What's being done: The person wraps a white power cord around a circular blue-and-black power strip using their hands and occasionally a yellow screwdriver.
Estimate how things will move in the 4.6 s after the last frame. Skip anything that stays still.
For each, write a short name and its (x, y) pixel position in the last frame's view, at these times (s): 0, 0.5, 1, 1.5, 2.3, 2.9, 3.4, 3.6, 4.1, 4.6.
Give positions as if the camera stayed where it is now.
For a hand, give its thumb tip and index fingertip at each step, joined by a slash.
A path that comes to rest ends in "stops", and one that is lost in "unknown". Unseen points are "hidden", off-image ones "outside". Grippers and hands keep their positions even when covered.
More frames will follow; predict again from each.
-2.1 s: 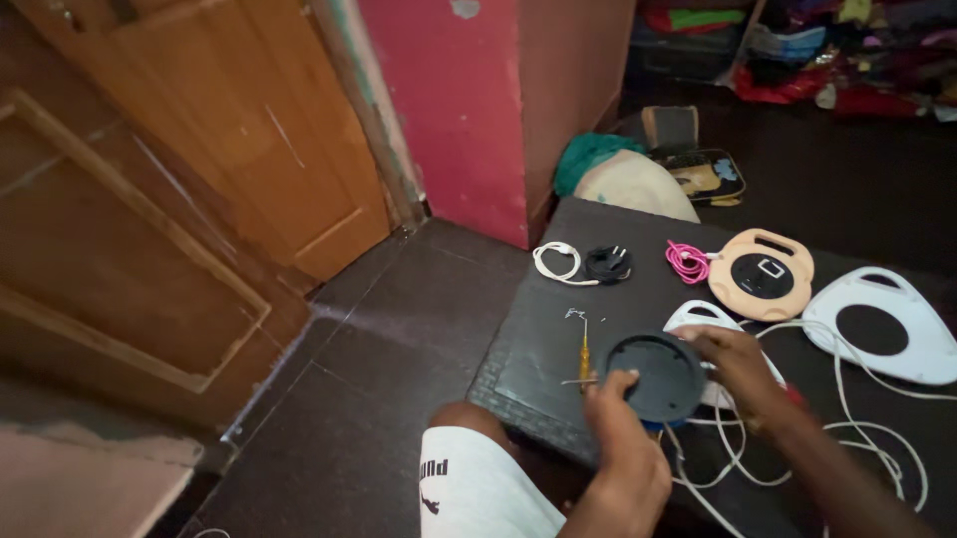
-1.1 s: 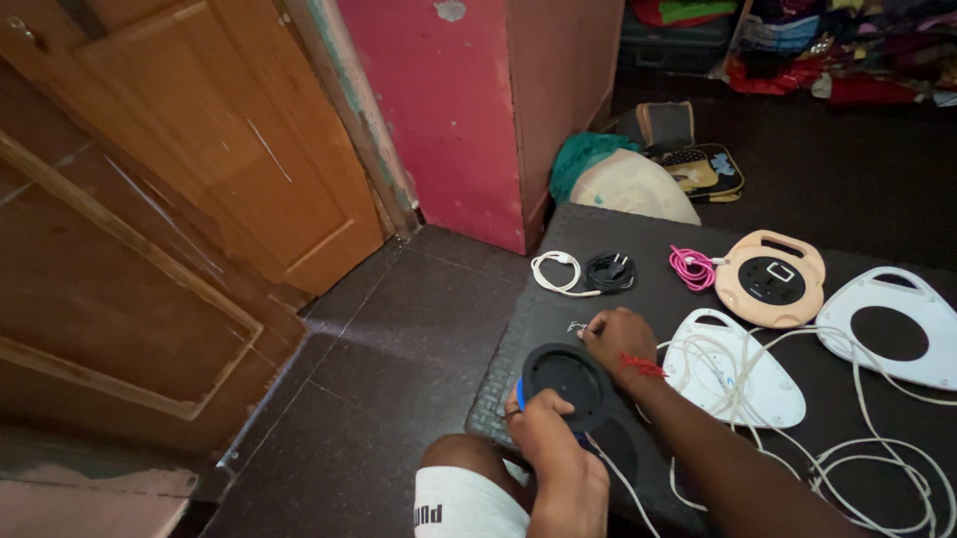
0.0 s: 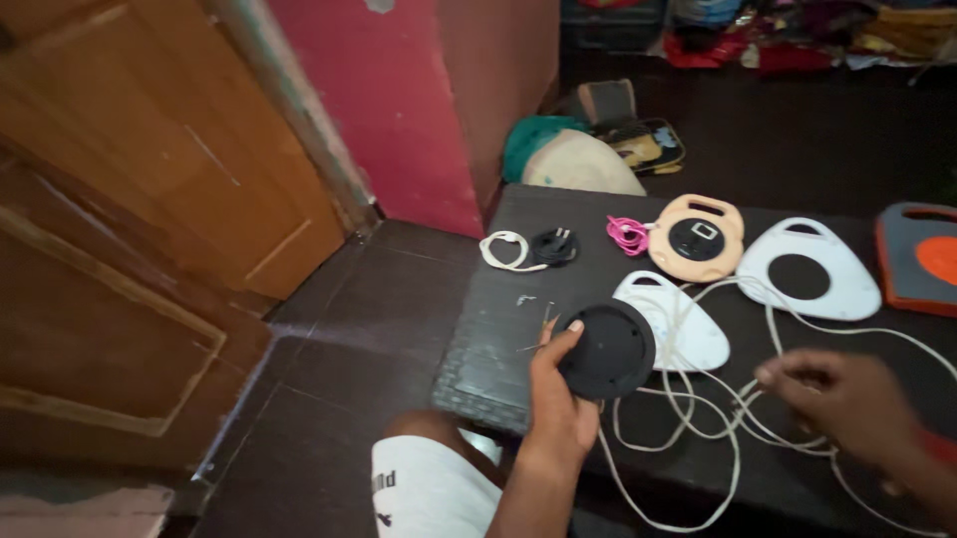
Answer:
round blue-and-black power strip: (606, 350) (798, 475) (811, 512) (812, 516) (819, 507) (815, 514) stops
white power cord: (703, 448) outside outside outside outside outside stops
small metal screw: hidden (920, 503) (886, 477) (880, 481) (952, 490) (885, 480) (887, 482) (879, 480) hidden hidden
left hand: (574, 330)/(575, 308) (766, 427)/(778, 427) (791, 457)/(793, 455) (787, 460)/(792, 457) (785, 457)/(799, 450) (784, 458)/(786, 454) (783, 460)/(790, 459) (777, 456)/(784, 456) (782, 462)/(780, 456) (787, 463)/(785, 459)
right hand: (771, 388)/(778, 396) (901, 495)/(889, 495) (850, 484)/(851, 462) (840, 485)/(840, 463) (905, 483)/(898, 473) (840, 489)/(848, 470) (854, 478)/(868, 465) (843, 496)/(842, 472) (833, 490)/(834, 470) (836, 485)/(834, 469)

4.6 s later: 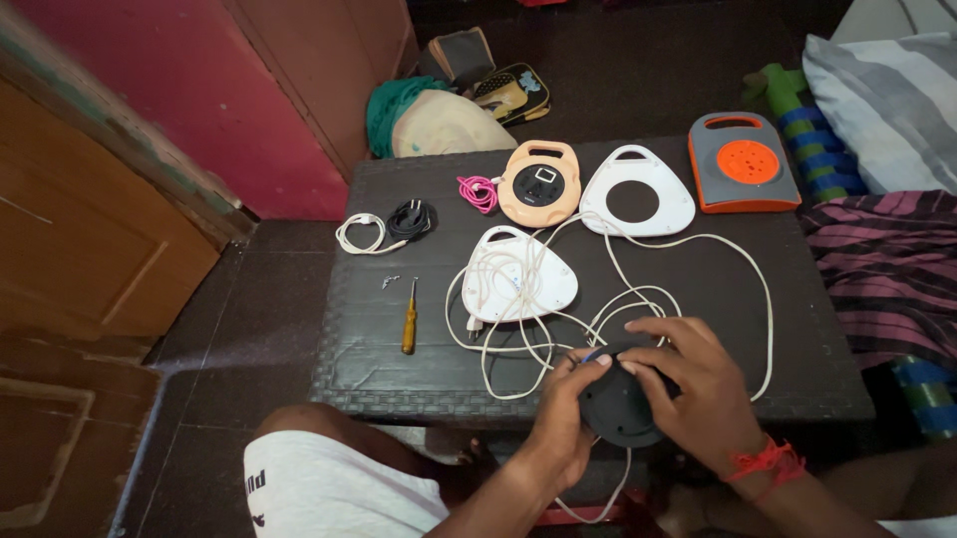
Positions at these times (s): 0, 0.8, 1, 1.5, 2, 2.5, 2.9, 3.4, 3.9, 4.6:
round blue-and-black power strip: (625, 396) (629, 400) (629, 399) (649, 416) (648, 432) (593, 374) (590, 380) (603, 391) stops
white power cord: (616, 496) (616, 497) (616, 497) (609, 516) (600, 512) (629, 492) (620, 486) (621, 490) stops
long yellow screwdriver: hidden hidden hidden hidden hidden (696, 319) (722, 351) (685, 357) (678, 344) (666, 350)
left hand: (602, 360)/(606, 356) (601, 359)/(607, 360) (602, 359)/(607, 359) (640, 376)/(634, 362) (651, 401)/(644, 369) (600, 357)/(583, 332) (594, 356)/(584, 338) (606, 372)/(595, 352) stops
right hand: (632, 369)/(627, 355) (632, 365)/(627, 349) (635, 361)/(633, 338) (659, 361)/(630, 368) (628, 385)/(604, 388) (700, 334)/(692, 310) (698, 361)/(711, 345) (667, 369)/(674, 329) (670, 353)/(678, 312) (655, 360)/(669, 325)

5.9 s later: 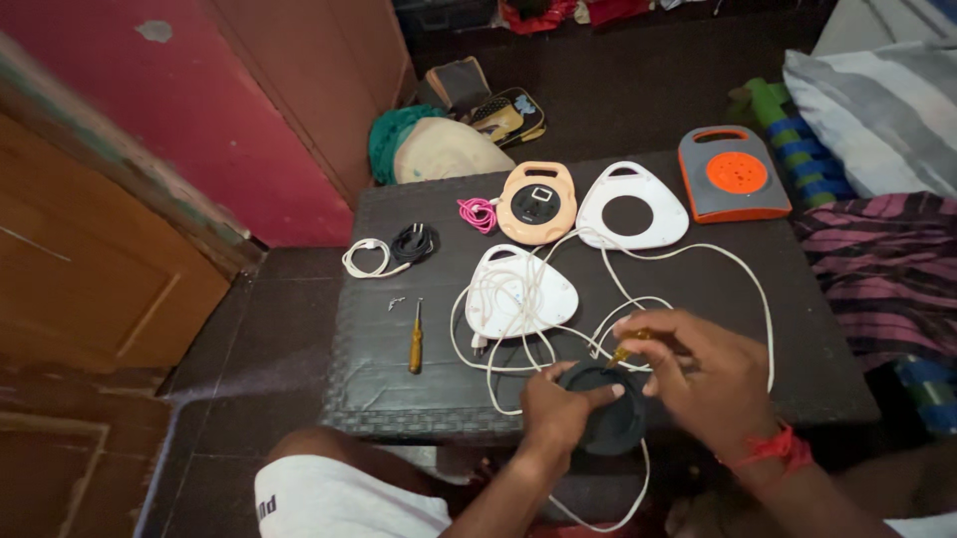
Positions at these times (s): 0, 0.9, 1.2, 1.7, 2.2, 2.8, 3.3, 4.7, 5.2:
round blue-and-black power strip: (604, 408) (596, 402) (594, 406) (594, 404) (604, 415) (586, 400) (591, 397) (581, 403) (571, 391)
white power cord: (637, 505) (641, 499) (642, 498) (647, 500) (641, 500) (637, 499) (637, 508) (659, 498) (663, 496)
long yellow screwdriver: (630, 347) (626, 354) (643, 350) (632, 359) (643, 354) (655, 354) (640, 359) (631, 365) (643, 334)
left hand: (620, 392)/(598, 374) (607, 385)/(584, 360) (607, 388)/(589, 368) (610, 386)/(589, 363) (622, 399)/(600, 375) (600, 385)/(577, 362) (588, 380)/(588, 364) (565, 357)/(592, 357) (550, 341)/(591, 348)
right hand: (632, 340)/(626, 320) (642, 354)/(617, 322) (629, 356)/(642, 331) (649, 357)/(629, 317) (621, 361)/(659, 342) (645, 355)/(643, 343) (657, 369)/(644, 343) (642, 360)/(647, 362) (619, 340)/(617, 307)

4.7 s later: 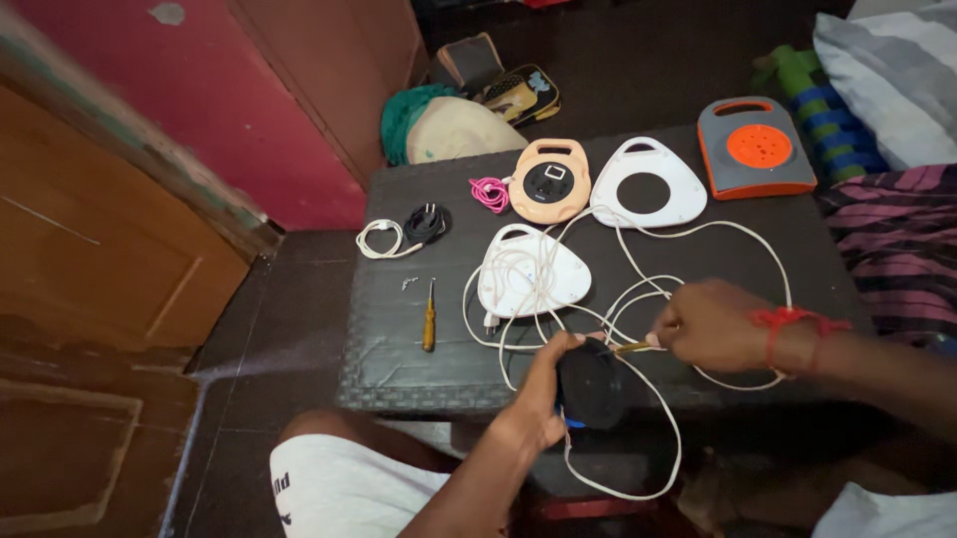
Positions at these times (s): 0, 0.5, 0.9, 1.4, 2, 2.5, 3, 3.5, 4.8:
round blue-and-black power strip: (592, 384) (582, 372) (593, 376) (602, 389) (589, 385) (580, 380) (569, 394) (566, 380) (612, 372)
white power cord: (670, 478) (674, 476) (662, 475) (668, 484) (664, 475) (662, 470) (650, 463) (641, 456) (657, 420)
long yellow screwdriver: (643, 347) (655, 314) (664, 305) (662, 319) (662, 312) (640, 340) (626, 363) (646, 353) (639, 299)
left hand: (576, 338)/(604, 339) (561, 323)/(603, 330) (572, 324)/(616, 337) (579, 336)/(624, 343) (577, 339)/(606, 346) (581, 328)/(601, 355) (582, 354)/(586, 366) (579, 347)/(584, 345) (602, 364)/(630, 335)
right hand: (654, 342)/(659, 344) (631, 321)/(629, 288) (675, 297)/(669, 266) (682, 316)/(653, 302) (652, 305)/(659, 300) (683, 357)/(635, 331) (644, 373)/(625, 356) (639, 370)/(628, 348) (627, 355)/(639, 339)

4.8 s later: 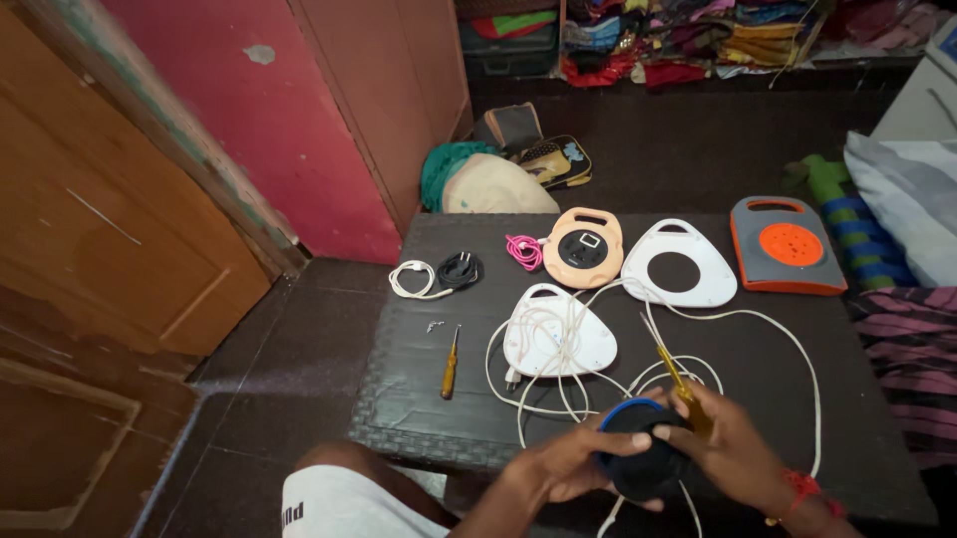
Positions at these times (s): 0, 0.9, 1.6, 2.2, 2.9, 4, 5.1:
round blue-and-black power strip: (643, 448) (626, 431) (623, 450) (580, 451) (578, 472) (573, 409) (585, 416)
white power cord: (691, 508) outside outside outside outside (685, 503) (691, 509)
long yellow screwdriver: (674, 377) (711, 418) (692, 424) (653, 425) (653, 442) (770, 382) (842, 388)
left hand: (639, 440)/(665, 412) (589, 412)/(652, 385) (615, 427)/(651, 418) (596, 399)/(602, 427) (596, 426)/(602, 444) (576, 368)/(582, 378) (562, 371)/(596, 388)
right hand: (658, 432)/(671, 418) (726, 445)/(722, 404) (717, 453)/(697, 416) (693, 442)/(656, 416) (669, 452)/(650, 426) (787, 396)/(772, 400) (796, 419)/(837, 398)

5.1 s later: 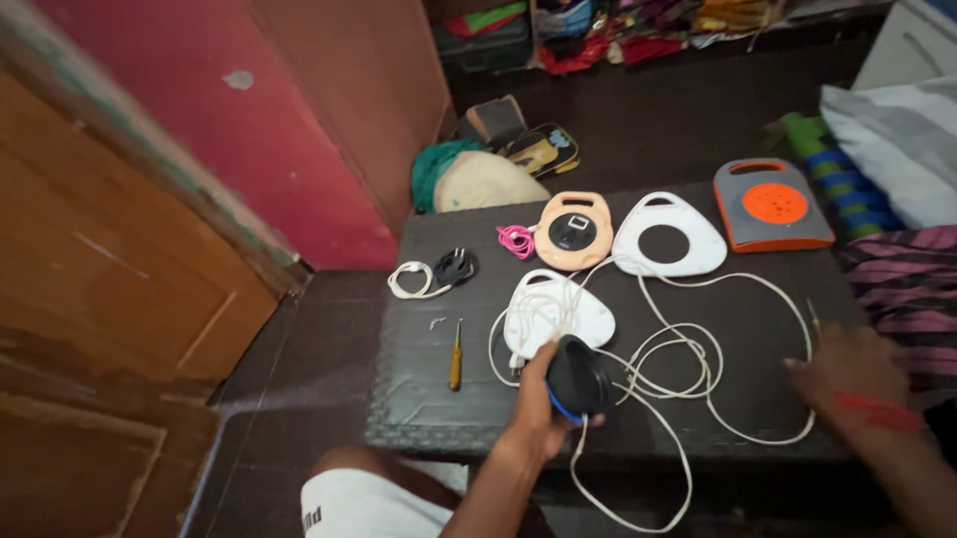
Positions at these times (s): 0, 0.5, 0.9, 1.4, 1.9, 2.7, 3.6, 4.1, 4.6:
round blue-and-black power strip: (576, 380) (584, 384) (626, 409) (619, 377) (643, 388) (615, 390) (628, 394) (606, 381) (579, 375)
white power cord: (680, 456) (635, 505) (702, 459) (695, 458) (695, 371) (681, 396) (683, 337) (680, 339) (671, 352)
long yellow screwdriver: (816, 327) (820, 357) stops
left hand: (549, 339)/(585, 353) (542, 339)/(576, 363) (641, 386)/(627, 374) (632, 398)/(607, 370) (661, 431)/(632, 342) (607, 377)/(610, 347) (632, 391)/(614, 350) (594, 358)/(596, 322) (544, 356)/(561, 340)
right hand: (780, 363)/(818, 339) (603, 415)/(602, 370) (645, 382)/(620, 381) (666, 367)/(650, 358) (657, 401)/(646, 329) (657, 375)/(646, 357) (645, 384)/(623, 338) (639, 404)/(635, 346) (601, 413)/(615, 337)

